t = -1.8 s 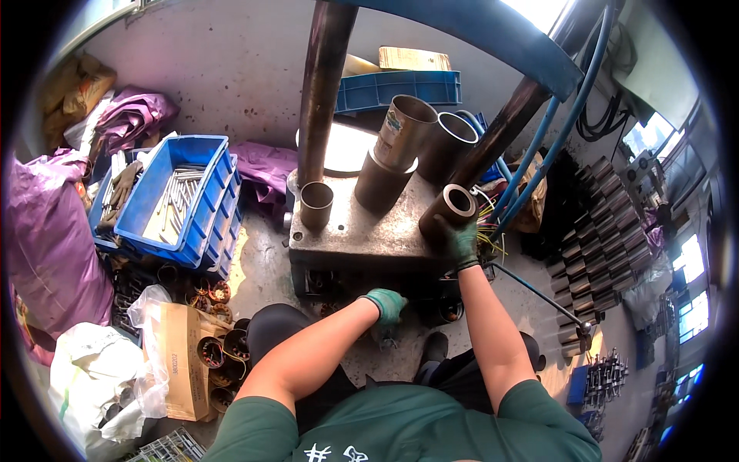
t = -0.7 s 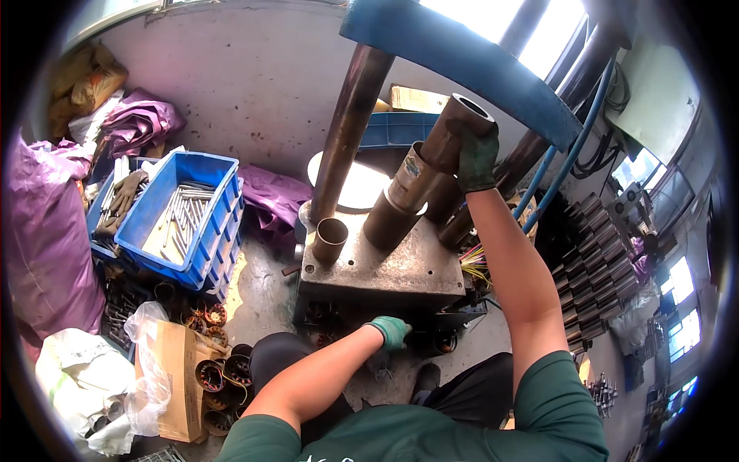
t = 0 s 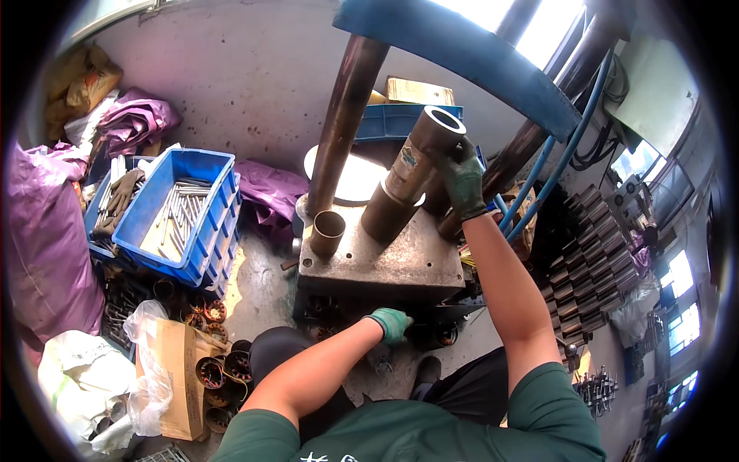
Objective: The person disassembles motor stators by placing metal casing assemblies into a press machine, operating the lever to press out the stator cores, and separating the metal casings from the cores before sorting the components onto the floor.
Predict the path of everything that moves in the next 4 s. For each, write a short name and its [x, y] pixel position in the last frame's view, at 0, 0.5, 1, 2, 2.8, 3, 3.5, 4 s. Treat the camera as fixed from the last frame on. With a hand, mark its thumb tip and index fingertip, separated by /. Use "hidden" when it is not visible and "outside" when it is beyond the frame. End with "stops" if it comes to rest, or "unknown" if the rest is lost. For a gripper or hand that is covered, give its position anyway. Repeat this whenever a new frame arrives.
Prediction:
thick-walled steel sleeve: [436, 133] [433, 133] [433, 133] [423, 130] [422, 135] [423, 137] [421, 139] hidden
small thin-walled steel tube: [327, 233] [322, 230] [416, 209] [442, 97] [434, 108] [433, 110] [426, 118] [421, 127]
blue press lever with ball knob: hidden [529, 319] [527, 318] [512, 337] stops
left hand: [402, 341]/[405, 326] [339, 235]/[298, 210] [424, 220]/[406, 177] [453, 120]/[411, 90] [444, 128]/[403, 100] [443, 131]/[402, 103] [437, 139]/[399, 111] [431, 146]/[393, 117]
right hand: [431, 152]/[443, 136] [544, 319]/[543, 309] [532, 348]/[534, 326] [512, 377]/[518, 379] [517, 375]/[524, 375] stops

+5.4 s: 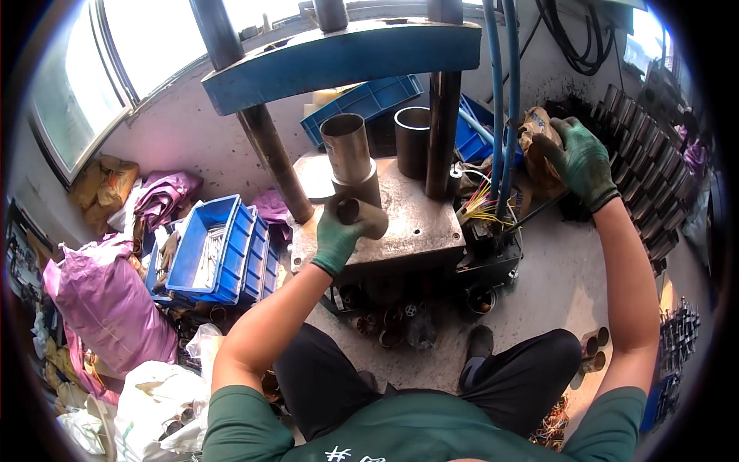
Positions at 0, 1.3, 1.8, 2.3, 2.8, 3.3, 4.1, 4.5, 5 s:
small thin-walled steel tube: [363, 217] [314, 225] stops
shiny motor casing with label: [348, 148] [362, 143] [351, 124] [367, 258] [389, 272] [413, 285] [449, 309] [512, 308] [554, 343]
blue press lever with ball knob: [540, 209] [552, 272] stops
left hand: [371, 223]/[346, 192] [360, 133]/[319, 110] [339, 109]/[300, 98] [325, 242]/[370, 243] [403, 285]/[373, 243] [431, 316]/[398, 257] [433, 330]/[433, 317] [414, 331]/[424, 314] [393, 348]/[398, 336]
right hand: [537, 138]/[557, 118] [428, 318]/[422, 281] [426, 323]/[432, 298] [439, 309]/[438, 291] [448, 301]/[449, 287] [437, 287]/[430, 273] [464, 301]/[465, 293] [520, 300]/[520, 298] [550, 341]/[549, 347]

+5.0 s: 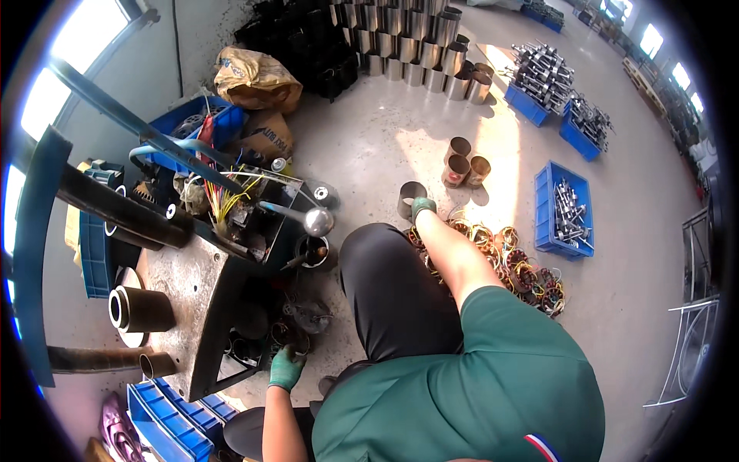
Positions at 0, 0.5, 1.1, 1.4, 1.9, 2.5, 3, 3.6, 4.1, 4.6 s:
thick-walled steel sleeve: [117, 308] [117, 308] [117, 308] [117, 308] [117, 308] [119, 322] hidden hidden hidden [243, 215]
shiny motor casing with label: [412, 199] [455, 197] [462, 174] [453, 171] hidden hidden hidden hidden hidden hidden
wide dark steel support cylinder: [146, 311] [146, 311] [146, 311] [146, 311] [146, 311] [147, 324] [182, 274] [190, 271] [192, 268] [187, 304]
stator core with copper windings: hidden hidden hidden hidden hidden hidden [154, 331] [166, 366] [173, 383] [173, 383]
left hand: [303, 359]/[296, 346] [301, 374]/[293, 363] [302, 378]/[294, 370] [295, 366]/[286, 358] [183, 341]/[174, 338] [174, 342]/[168, 340] [174, 332]/[156, 333] [169, 354]/[156, 355] [187, 351]/[170, 344] [205, 279]/[179, 270]
right hand: [409, 200]/[414, 204] [450, 194]/[453, 199] [452, 182]/[451, 186] [419, 183]/[419, 185] [270, 277]/[256, 264] [119, 330]/[103, 316] [161, 266]/[162, 243] [174, 256]/[175, 235] [172, 241]/[178, 247] [227, 192]/[226, 200]

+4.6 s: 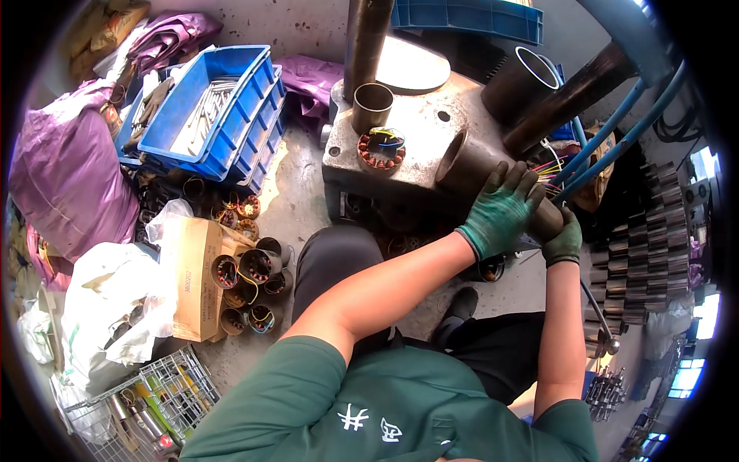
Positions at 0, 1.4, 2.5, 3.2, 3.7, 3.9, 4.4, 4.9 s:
thick-walled steel sleeve: [540, 217] [513, 165] stops
wide dark steel support cylinder: [476, 171] [432, 95] [432, 105] stops
stator core with copper windings: [381, 151] [381, 151] [459, 209] [479, 235] [477, 240] [476, 243] [506, 268] [539, 374]
left hand: [529, 214]/[541, 188] [463, 166]/[458, 123] [456, 231]/[461, 210] [465, 248]/[475, 220] [459, 241]/[472, 231] [455, 240]/[470, 232] [439, 252]/[444, 240] [401, 263]/[405, 251]
right hand: [562, 204]/[549, 198] [533, 206]/[539, 185] [494, 223]/[479, 207] [477, 258]/[483, 224] [473, 260]/[480, 229] [471, 260]/[478, 230] [500, 274]/[503, 264] [534, 377]/[537, 374]

